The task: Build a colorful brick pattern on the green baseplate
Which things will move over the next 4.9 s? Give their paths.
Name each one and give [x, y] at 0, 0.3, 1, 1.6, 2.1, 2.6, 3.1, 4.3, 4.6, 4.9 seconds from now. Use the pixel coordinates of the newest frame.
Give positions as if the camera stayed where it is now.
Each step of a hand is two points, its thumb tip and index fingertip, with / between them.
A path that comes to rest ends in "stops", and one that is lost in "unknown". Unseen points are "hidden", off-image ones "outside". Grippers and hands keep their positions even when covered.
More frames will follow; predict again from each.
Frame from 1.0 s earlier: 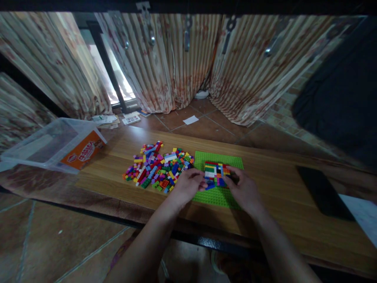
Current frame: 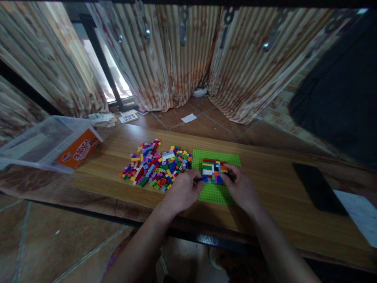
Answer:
left hand: [203, 182]/[204, 183] [200, 177]/[202, 185] [206, 172]/[205, 180] [205, 173]/[203, 171] [205, 172]/[202, 169] [206, 173]/[202, 170] [190, 163]/[194, 167] [138, 174]/[143, 171] [144, 175]/[147, 173] [164, 178]/[170, 173]
right hand: [222, 173]/[222, 166] [222, 173]/[222, 166] [223, 173]/[221, 166] [222, 173]/[221, 166] [216, 173]/[221, 165] [215, 173]/[221, 164] [224, 169]/[225, 165] [210, 180]/[214, 166] stops

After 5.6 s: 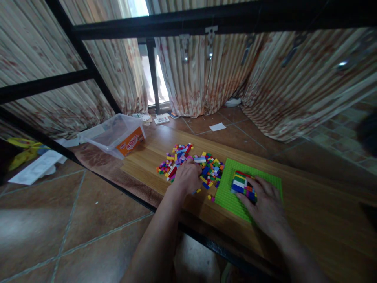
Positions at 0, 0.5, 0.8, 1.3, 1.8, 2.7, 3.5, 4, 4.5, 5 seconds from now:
narrow yellow brick: hidden hidden hidden hidden hidden hidden hidden [201, 168] [234, 187] [240, 188]
left hand: [199, 181]/[201, 181] [200, 183]/[203, 180] [200, 183]/[203, 181] [202, 182]/[205, 182] [206, 186]/[206, 184] [173, 160]/[172, 158] [178, 165]/[177, 161] [203, 173]/[204, 169] [238, 181]/[233, 181] [244, 181]/[235, 191]
right hand: [240, 192]/[246, 179] [243, 198]/[248, 178] [250, 201]/[257, 177] [250, 201]/[254, 179] [251, 201]/[254, 181] [249, 198]/[252, 181] [249, 198]/[251, 181] [253, 185]/[253, 177] [235, 179]/[231, 182] [243, 176]/[236, 182]

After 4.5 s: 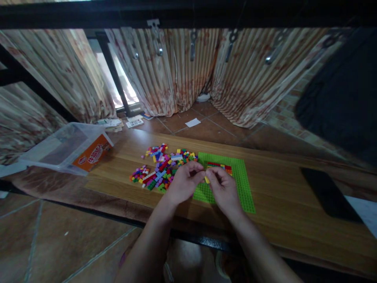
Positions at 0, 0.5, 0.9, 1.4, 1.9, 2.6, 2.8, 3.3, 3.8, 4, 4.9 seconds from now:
narrow yellow brick: [207, 180] [212, 179] [213, 180] [186, 169] hidden hidden hidden hidden [198, 180] [199, 181] [172, 175]
purple brick piece: hidden hidden [215, 187] [221, 182] [220, 183] [219, 184] [219, 184] [216, 183] [210, 183] stops
left hand: [209, 173]/[206, 174] [214, 172]/[208, 183] [215, 172]/[208, 184] [186, 163]/[192, 170] [151, 160]/[152, 159] [157, 163]/[153, 158] [159, 163]/[153, 157] [161, 161]/[158, 157] [206, 184]/[209, 177] [210, 184]/[210, 178] [199, 173]/[196, 176]
right hand: [207, 172]/[205, 175] [214, 168]/[210, 174] [215, 166]/[213, 176] [218, 170]/[216, 175] [217, 170]/[214, 178] [216, 171]/[214, 178] [216, 171]/[213, 178] [214, 171]/[209, 179] [208, 169]/[207, 180] [209, 171]/[207, 181] [204, 168]/[203, 175]

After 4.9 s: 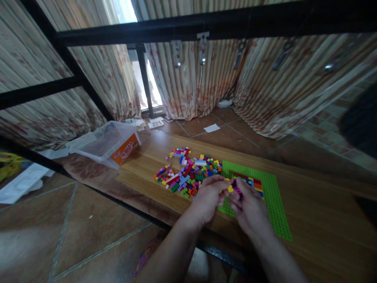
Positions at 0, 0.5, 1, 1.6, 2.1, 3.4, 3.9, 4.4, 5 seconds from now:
narrow yellow brick: [200, 180] [185, 175] [179, 174] [218, 180] hidden hidden hidden hidden hidden
narrow yellow brick: [230, 189] [181, 176] [178, 174] [225, 181] [269, 178] [247, 194] [241, 193] [245, 193] [246, 194]
purple brick piece: [238, 193] [211, 168] [198, 168] hidden hidden hidden hidden hidden hidden
left hand: [230, 183]/[225, 186] [186, 163]/[193, 164] [175, 161]/[182, 161] [208, 159]/[227, 165] unknown
right hand: [235, 179]/[232, 185] [206, 156]/[208, 161] [202, 154]/[199, 158] [224, 190]/[225, 176] [261, 183]/[263, 177] [243, 194]/[241, 195] [237, 193]/[239, 194] [252, 188]/[251, 188] [247, 192]/[249, 184]

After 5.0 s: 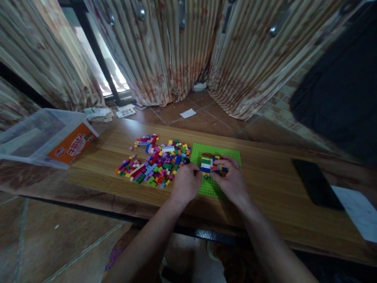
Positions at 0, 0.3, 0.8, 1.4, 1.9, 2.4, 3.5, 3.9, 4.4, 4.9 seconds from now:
green baseplate: [217, 171] [217, 171] [216, 172] [222, 177] [217, 184] [216, 185] [213, 188] [216, 189] [220, 185] [220, 185]
multicolored brick slab: [214, 165] [214, 165] [214, 167] [219, 170] [215, 179] [213, 180] [211, 181] [214, 182] [220, 180] [220, 180]
narrow yellow brick: hidden hidden hidden hidden [197, 167] [206, 165] [217, 163] [223, 163] [224, 162] [190, 172]
narrow yellow brick: [205, 174] [206, 173] [207, 190] [207, 190] [207, 190] [207, 190] [207, 190] [207, 190] [207, 190] hidden
left hand: [199, 172]/[203, 175] [198, 173]/[202, 176] [191, 161]/[192, 171] [178, 151]/[180, 157] [184, 145]/[201, 151] [205, 151]/[212, 152] [210, 168]/[202, 161] [218, 166]/[208, 156] [177, 171]/[178, 163] [168, 167]/[174, 168]
right hand: [212, 172]/[213, 164] [212, 172]/[213, 164] [228, 159]/[227, 153] [210, 179]/[210, 161] [207, 173]/[206, 165] [208, 168]/[208, 169] [219, 165]/[218, 163] [224, 165]/[222, 163] [225, 164]/[223, 162] [194, 173]/[190, 174]

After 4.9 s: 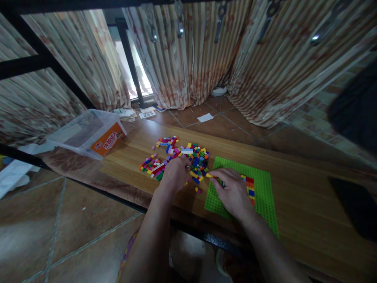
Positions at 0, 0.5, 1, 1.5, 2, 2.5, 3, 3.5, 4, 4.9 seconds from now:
narrow yellow brick: [209, 175] [202, 183] [201, 179] [201, 179] hidden hidden hidden hidden hidden hidden
yellow, blue and pink brick cluster: [195, 178] [195, 178] [195, 178] [193, 169] [197, 172] [211, 178] [210, 180] [206, 174] [208, 175] [205, 170]
left hand: [187, 168]/[192, 170] [185, 174]/[192, 171] [188, 173]/[193, 172] [193, 172]/[198, 169] [194, 168]/[196, 161] [212, 171]/[211, 169] [212, 171]/[214, 168] [206, 164]/[209, 162] [210, 164]/[208, 172] [206, 158]/[203, 167]
right hand: [213, 177]/[208, 177] [204, 184]/[200, 178] [203, 182]/[201, 179] [202, 181]/[201, 179] [202, 178]/[201, 174] [209, 168]/[209, 170] [213, 168]/[213, 169] [215, 167]/[213, 170] [210, 167]/[211, 176] [216, 162]/[211, 170]

